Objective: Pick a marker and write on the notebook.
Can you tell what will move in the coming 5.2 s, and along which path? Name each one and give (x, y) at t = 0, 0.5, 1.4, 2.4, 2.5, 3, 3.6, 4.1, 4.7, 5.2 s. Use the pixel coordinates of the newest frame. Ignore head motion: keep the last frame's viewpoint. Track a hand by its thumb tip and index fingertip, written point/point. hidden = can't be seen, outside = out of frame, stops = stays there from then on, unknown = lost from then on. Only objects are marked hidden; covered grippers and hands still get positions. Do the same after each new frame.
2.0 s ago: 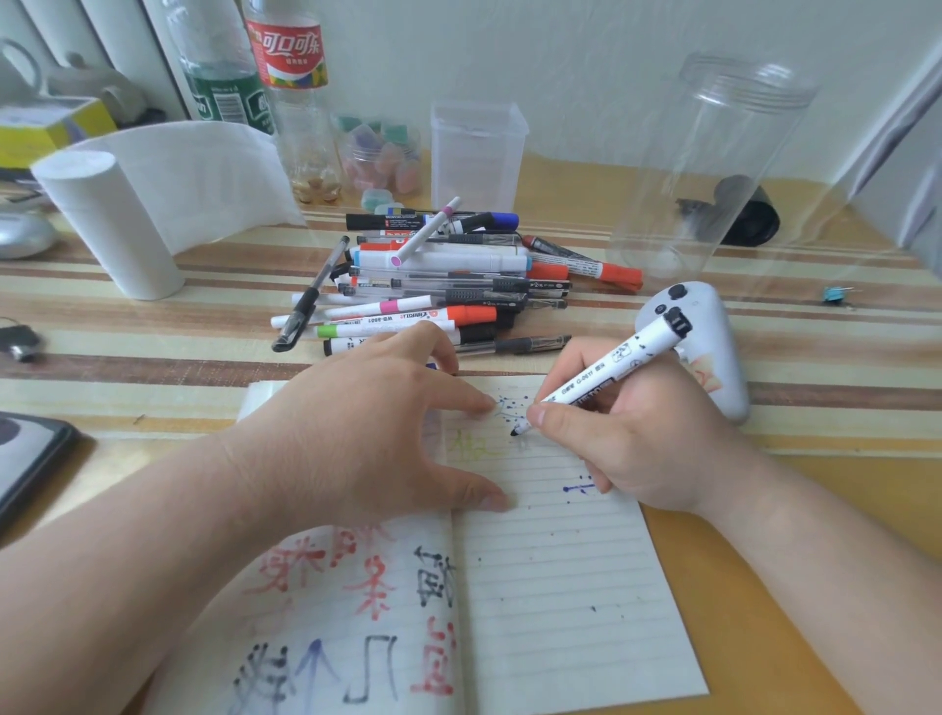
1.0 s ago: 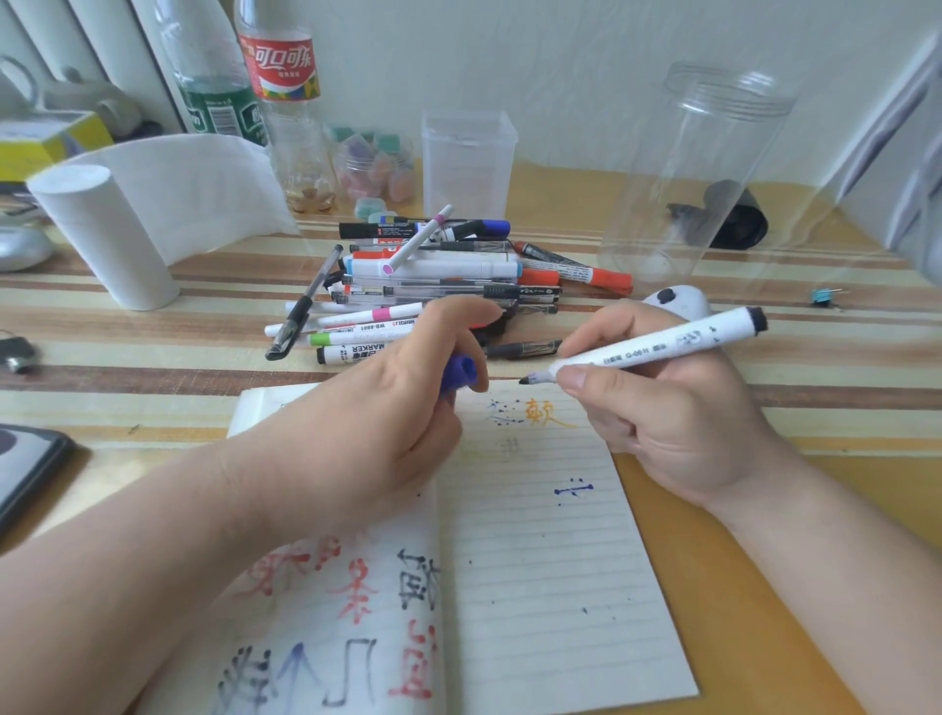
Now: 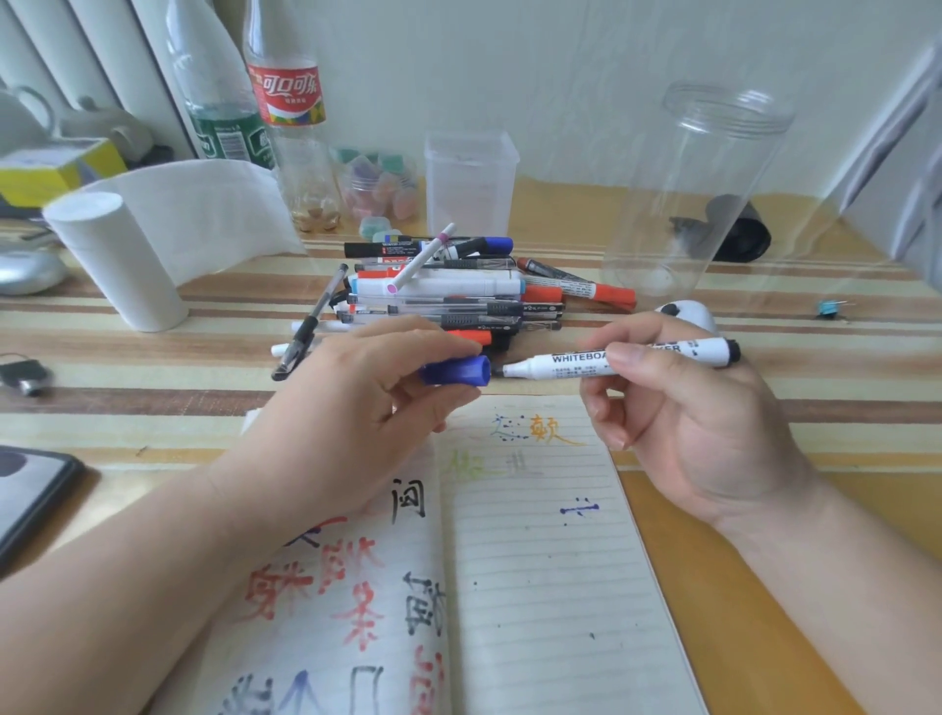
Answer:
blue whiteboard marker: (618, 360) (570, 394) (585, 330) (673, 224) stops
blue marker cap: (456, 372) (470, 402) (520, 350) (642, 270) stops
red and white marker: (442, 341) (442, 341) (442, 341) (442, 341) (442, 341) (442, 341) (442, 341) (418, 342) (446, 335) (462, 359)
red marker cap: (471, 338) (471, 338) (471, 338) (471, 338) (471, 338) (471, 338) (471, 338) (466, 335) (488, 324) (410, 400)
left hand: (468, 383)/(480, 352) (493, 412)/(491, 405) (512, 382)/(515, 336) (477, 362)/(486, 363) (476, 360)/(484, 358) (441, 364)/(461, 358) (446, 365)/(462, 358) (401, 363)/(420, 337) (428, 351)/(432, 327) (474, 363)/(473, 331)
right hand: (603, 366)/(586, 359) (576, 390)/(553, 377) (626, 309)/(625, 322) (624, 277)/(615, 274) (614, 295)/(603, 286) (549, 348)/(567, 331) (558, 368)/(543, 370) (531, 356)/(524, 353) (525, 356)/(518, 344) (548, 312)/(498, 271)

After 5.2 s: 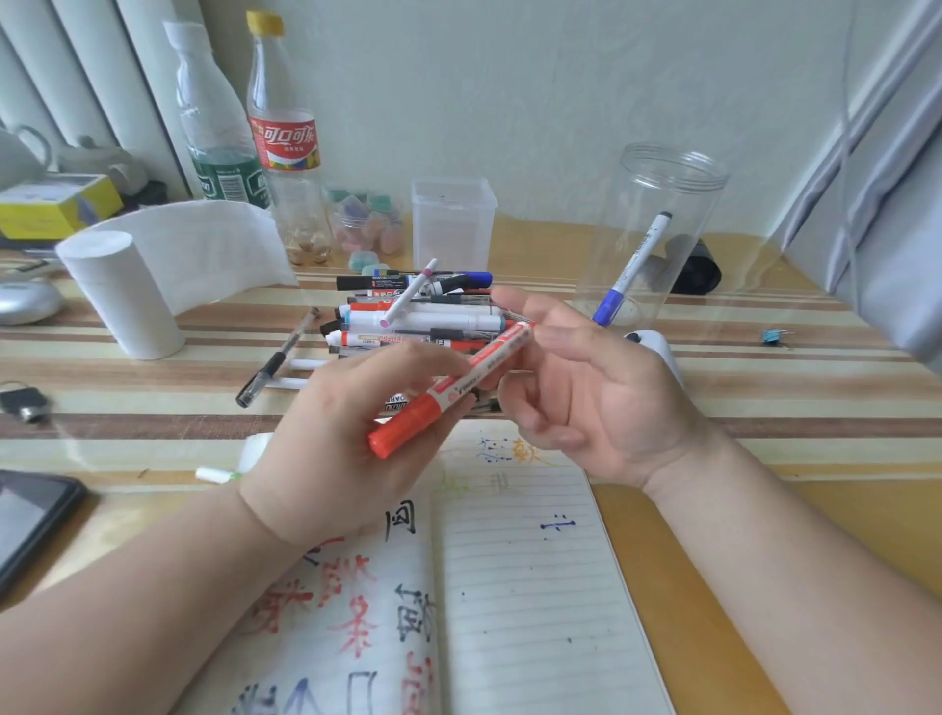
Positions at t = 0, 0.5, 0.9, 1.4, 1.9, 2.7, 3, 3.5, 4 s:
red and white marker: (450, 389) (530, 375) (535, 356) (653, 352) (615, 417) (611, 421) (612, 418) (607, 432) (609, 432)
left hand: (461, 392)/(460, 365) (472, 400)/(483, 400) (498, 389)/(500, 393) (509, 557)/(505, 451) (521, 554)/(512, 445) stops
right hand: (525, 348)/(481, 311) (482, 378)/(488, 383) (477, 357)/(507, 377) (614, 370)/(582, 377) (568, 445)/(559, 449) (548, 453)/(566, 454) (554, 452)/(573, 452) (550, 468)/(560, 467) (552, 467)/(560, 466)

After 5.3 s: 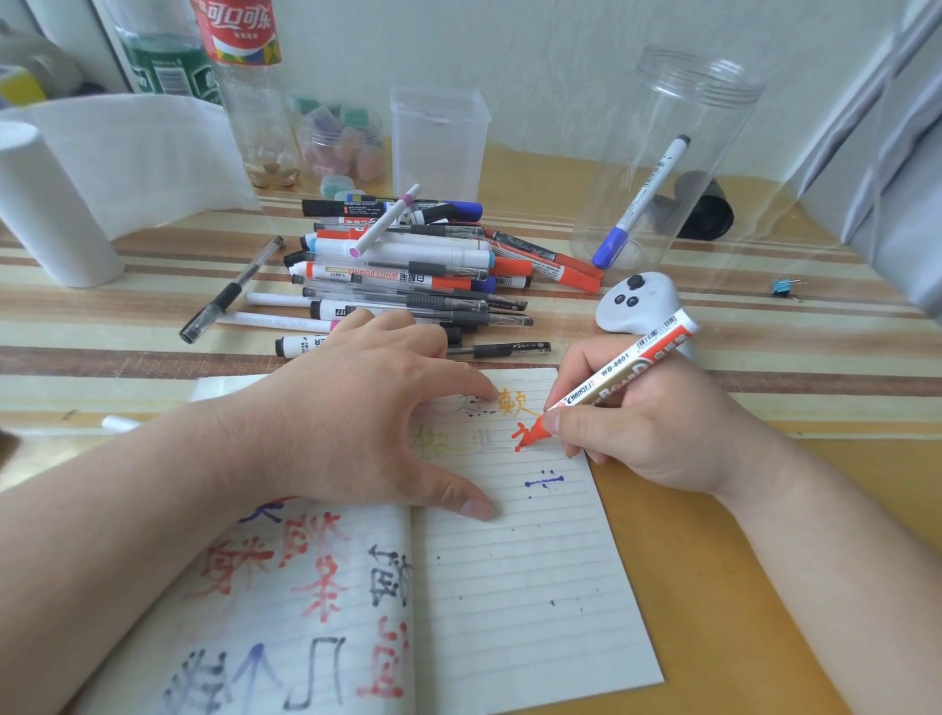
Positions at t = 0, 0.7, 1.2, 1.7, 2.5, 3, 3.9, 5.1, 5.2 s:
red and white marker: (609, 379) (617, 367) (635, 357) (622, 376) (627, 367) (627, 365) (564, 382) (520, 286) (555, 236)
red marker cap: hidden hidden hidden hidden hidden hidden (461, 362) (445, 323) (476, 273)
left hand: (504, 516)/(498, 395) (504, 515)/(495, 394) (501, 516)/(496, 395) (502, 515)/(496, 394) (503, 516)/(496, 395) (503, 514)/(496, 393) (510, 497)/(510, 272) (450, 330)/(445, 258) (437, 309)/(411, 221)
right hand: (544, 419)/(559, 420) (552, 402)/(563, 405) (567, 390)/(580, 397) (565, 417)/(572, 419) (566, 407)/(574, 409) (569, 406)/(579, 407) (520, 379)/(538, 359) (558, 252)/(548, 244) (589, 203)/(586, 188)

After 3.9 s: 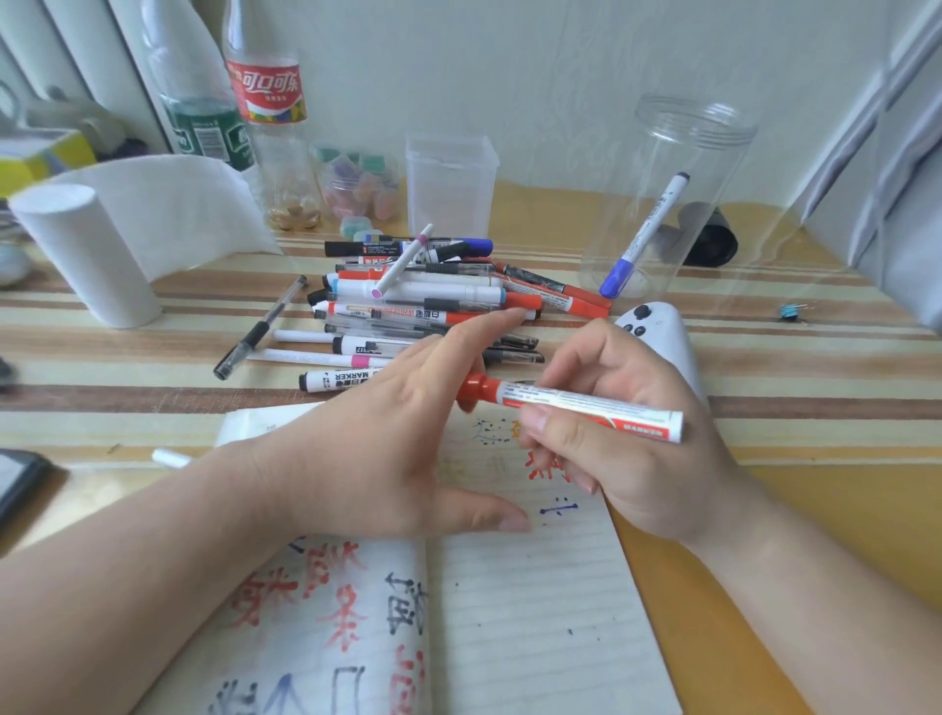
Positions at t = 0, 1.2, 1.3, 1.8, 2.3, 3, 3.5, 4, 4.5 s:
red and white marker: (574, 408) (526, 321) (557, 275) (703, 115) (627, 223) stops
red marker cap: (474, 389) (457, 353) (486, 306) (665, 155) (610, 254) stops
white dual-tip marker with light blue ends: (418, 292) (418, 292) (418, 292) (418, 292) (418, 292) (418, 292) (410, 284) (416, 283) (479, 317)
thin white pen with green band: (174, 460) (174, 460) (174, 460) (174, 460) (254, 433) (393, 387) (413, 372) stops
left hand: (524, 523)/(519, 308) (464, 364)/(459, 296) (452, 344)/(427, 263) (387, 245)/(372, 207) (232, 197)/(267, 264) (395, 368)/(389, 361) (351, 327)/(329, 269) (372, 303)/(371, 282) (430, 338)/(442, 344)
right hand: (531, 409)/(548, 389) (564, 291)/(555, 283) (591, 246)/(588, 232) outside (237, 505)/(254, 454) (468, 379)/(472, 381) (479, 340)/(496, 277) (496, 310)/(506, 260) (510, 303)/(507, 278)

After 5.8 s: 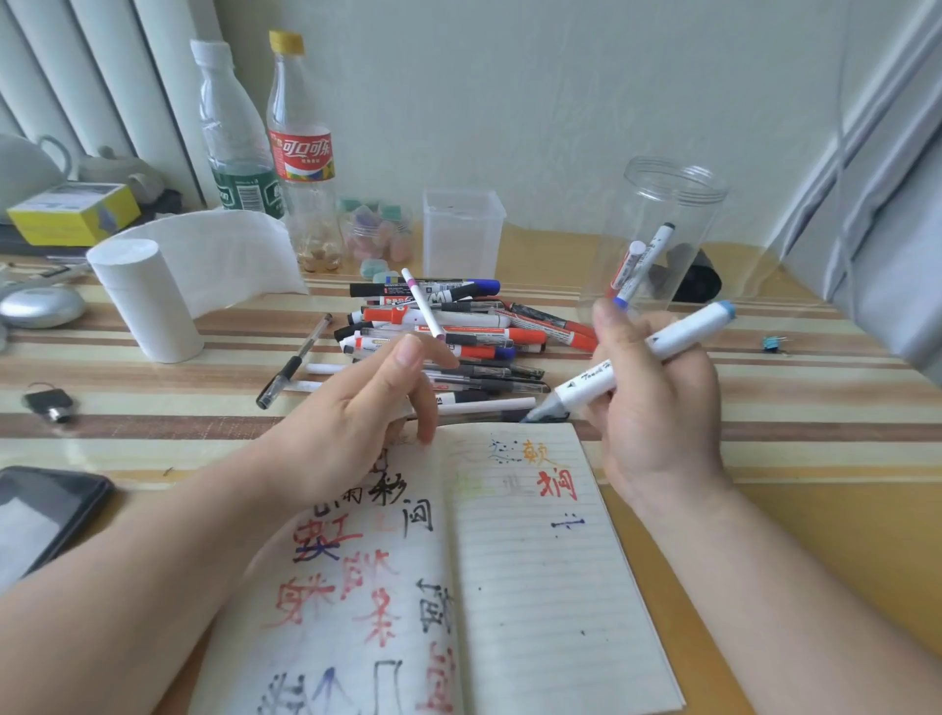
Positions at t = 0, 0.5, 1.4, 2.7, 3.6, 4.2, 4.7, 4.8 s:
white dual-tip marker with light blue ends: (630, 363) (540, 474) (534, 457) (539, 478) (536, 490) (591, 441) (579, 433) (577, 431)
white marker cap: hidden hidden hidden hidden (446, 403) (469, 436) (491, 442) (486, 441)
white marker cap: (708, 320) (618, 370) (612, 382) (614, 399) (610, 406) (708, 399) (677, 375) (674, 372)
left hand: (417, 334)/(464, 364) (447, 366)/(483, 422) (441, 373)/(491, 439) (448, 409)/(501, 426) (435, 413)/(473, 380) (486, 457)/(469, 436) (516, 445)/(479, 450) (510, 440)/(464, 455)
right hand: (602, 306)/(621, 353) (501, 503)/(515, 485) (500, 472)/(525, 483) (496, 478)/(523, 493) (489, 501)/(515, 502) (536, 418)/(542, 420) (522, 408)/(531, 444) (520, 400)/(529, 449)

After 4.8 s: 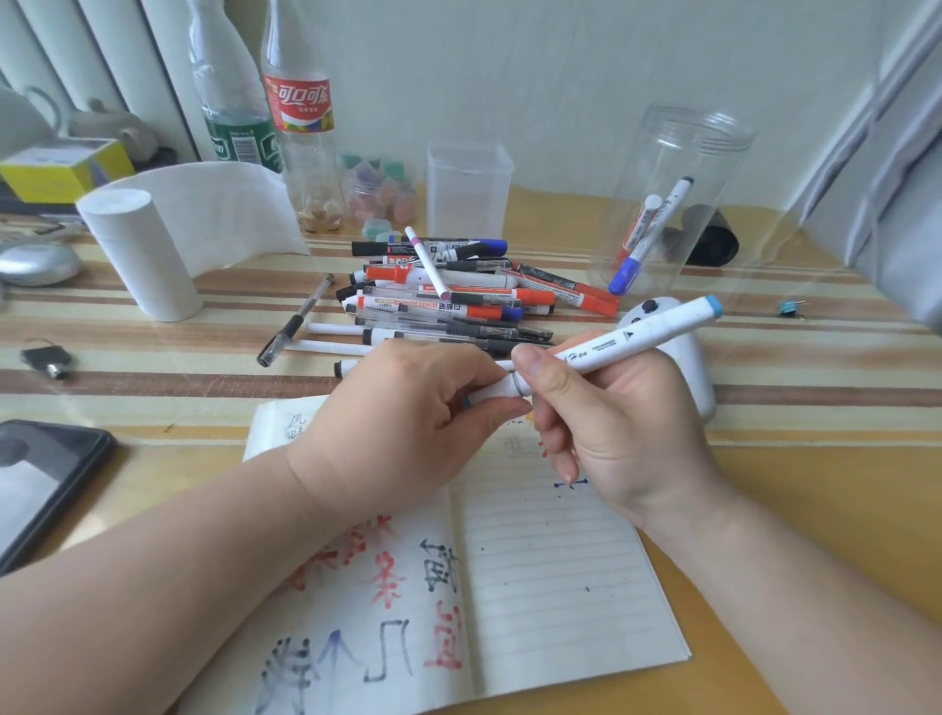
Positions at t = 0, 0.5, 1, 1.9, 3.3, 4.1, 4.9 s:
white dual-tip marker with light blue ends: (595, 351) (600, 346) (538, 381) (553, 415) (561, 419) (589, 392) (558, 376)
white marker cap: (492, 391) (510, 396) (628, 411) (612, 377) (617, 379) (661, 360) (655, 375)
white marker cap: (692, 314) (686, 299) (447, 355) hidden hidden (443, 382) (450, 375)
left hand: (516, 390)/(469, 405) (531, 423)/(507, 399) (487, 361)/(494, 363) (450, 324)/(512, 367) (456, 318)/(510, 370) (438, 378)/(473, 361) (469, 394)/(481, 372)
right hand: (527, 346)/(536, 397) (531, 328)/(513, 402) (584, 388)/(547, 334) (502, 435)/(505, 438) (521, 436)/(516, 447) (546, 403)/(541, 413) (538, 394)/(521, 357)

